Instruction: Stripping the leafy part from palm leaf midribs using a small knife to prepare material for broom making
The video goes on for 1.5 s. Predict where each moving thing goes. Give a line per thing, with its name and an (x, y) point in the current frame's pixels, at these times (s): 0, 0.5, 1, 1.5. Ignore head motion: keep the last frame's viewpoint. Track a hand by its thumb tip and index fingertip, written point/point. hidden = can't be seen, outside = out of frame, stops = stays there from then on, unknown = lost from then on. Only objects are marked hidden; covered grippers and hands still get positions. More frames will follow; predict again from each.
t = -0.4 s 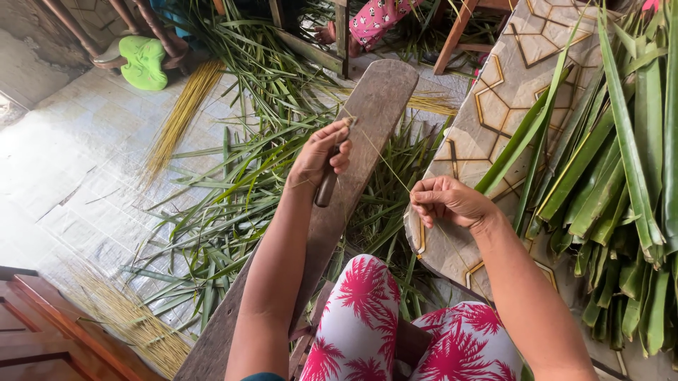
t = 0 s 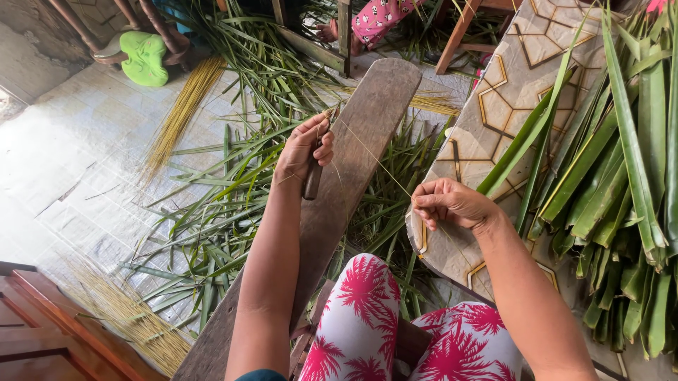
small wooden-handled knife: (319, 159) (293, 153) (276, 151) hidden
thin palm leaf midrib: (381, 164) (377, 173) (385, 158) (417, 120)
left hand: (324, 122)/(330, 113) (289, 115)/(295, 100) (266, 115)/(266, 103) (376, 145)/(381, 139)
right hand: (414, 201)/(415, 207) (414, 206)/(416, 210) (416, 195)/(416, 200) (431, 168)/(428, 173)

